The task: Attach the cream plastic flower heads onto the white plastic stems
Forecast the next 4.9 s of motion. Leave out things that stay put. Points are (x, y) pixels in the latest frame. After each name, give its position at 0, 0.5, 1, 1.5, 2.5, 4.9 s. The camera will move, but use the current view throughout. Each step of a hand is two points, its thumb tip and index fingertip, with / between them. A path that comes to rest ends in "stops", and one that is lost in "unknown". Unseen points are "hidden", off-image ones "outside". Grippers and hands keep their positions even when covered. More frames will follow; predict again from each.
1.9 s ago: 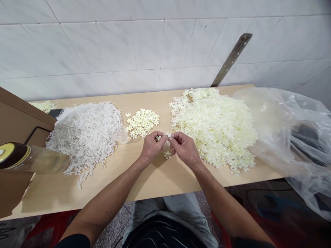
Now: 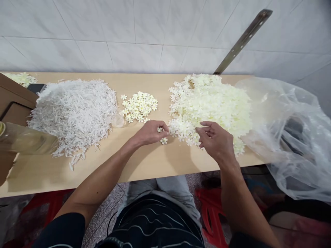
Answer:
small stack of cream flower heads: (160, 130) (163, 138) (164, 137) (147, 114) (150, 122) hidden
left hand: (168, 133)/(167, 133) (166, 141)/(166, 138) (165, 140)/(166, 138) (159, 114)/(155, 116) (159, 115)/(156, 114) unknown
right hand: (197, 129)/(200, 125) (184, 154)/(180, 154) (186, 144)/(183, 141) (159, 157)/(153, 151) (178, 128)/(177, 118) (117, 122)/(116, 126)

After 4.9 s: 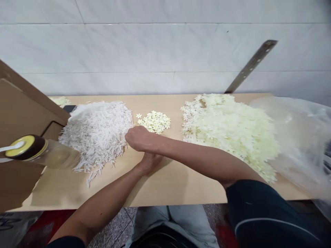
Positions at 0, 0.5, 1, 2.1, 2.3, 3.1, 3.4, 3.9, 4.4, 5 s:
small stack of cream flower heads: hidden hidden (169, 140) (170, 143) (171, 143) (171, 145) (171, 144) (173, 139) stops
right hand: (132, 141)/(132, 145) (129, 135)/(132, 136) (169, 133)/(167, 133) (172, 142)/(174, 145) (175, 141)/(176, 146) (173, 146)/(174, 150) (172, 145)/(174, 150) (177, 135)/(176, 142) stops

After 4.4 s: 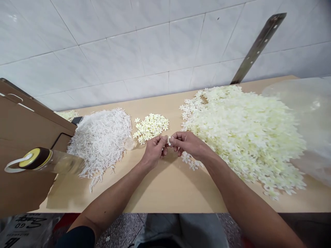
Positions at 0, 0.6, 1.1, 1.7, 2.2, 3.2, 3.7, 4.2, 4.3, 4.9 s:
small stack of cream flower heads: (169, 141) (167, 142) (165, 139) (164, 141) (165, 139) (164, 140) (163, 141) (162, 141) (163, 142) (166, 143)
left hand: (168, 135)/(167, 144) (164, 135)/(166, 141) (164, 136)/(163, 142) (165, 135)/(164, 144) (164, 135)/(164, 144) (162, 135)/(163, 145) (161, 135)/(163, 145) (160, 134)/(162, 144) (161, 135)/(162, 144) (163, 137)/(163, 144)
right hand: (168, 138)/(172, 145) (167, 137)/(170, 144) (166, 138)/(167, 141) (167, 140)/(166, 134) (167, 139)/(166, 138) (166, 140)/(165, 139) (166, 140)/(165, 142) (164, 140)/(164, 142) (165, 140)/(165, 142) (166, 139)/(167, 139)

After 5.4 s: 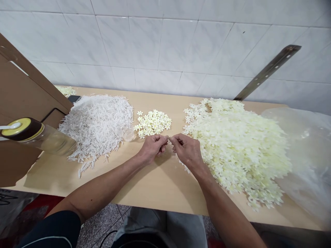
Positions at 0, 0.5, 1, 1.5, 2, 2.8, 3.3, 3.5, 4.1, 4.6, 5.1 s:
right hand: (170, 138)/(171, 143) (170, 139)/(169, 140) (171, 140)/(166, 135) (172, 141)/(170, 141) (174, 137)/(170, 137) (173, 139)/(171, 141) (174, 140)/(172, 142) (174, 140)/(171, 141) (173, 139)/(170, 140) (175, 139)/(172, 140) (176, 135)/(176, 139)

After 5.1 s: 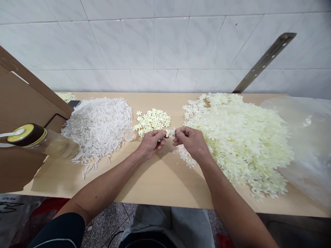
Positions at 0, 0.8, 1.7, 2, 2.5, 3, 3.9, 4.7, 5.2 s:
right hand: (175, 131)/(175, 135) (190, 138)/(193, 143) (170, 136)/(172, 139) (171, 136)/(171, 138) (174, 137)/(171, 138) (173, 135)/(170, 136) (172, 135)/(170, 135) (174, 136)/(172, 140) (176, 132)/(175, 135)

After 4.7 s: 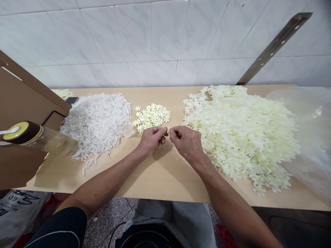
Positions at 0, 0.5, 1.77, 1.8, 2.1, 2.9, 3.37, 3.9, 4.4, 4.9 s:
left hand: (169, 127)/(167, 135) (166, 125)/(165, 132) (170, 131)/(169, 135) (170, 131)/(170, 135) (171, 130)/(170, 136) (167, 127)/(166, 133) (168, 128)/(166, 133) (168, 128)/(166, 132) (165, 125)/(163, 130) (168, 129)/(167, 132)
right hand: (174, 131)/(171, 135) (175, 127)/(175, 130) (175, 132)/(174, 137) (175, 133)/(174, 137) (177, 134)/(176, 140) (178, 128)/(178, 130) (180, 129)/(179, 131) (172, 131)/(173, 128) (178, 128)/(182, 129) (179, 128)/(181, 127)

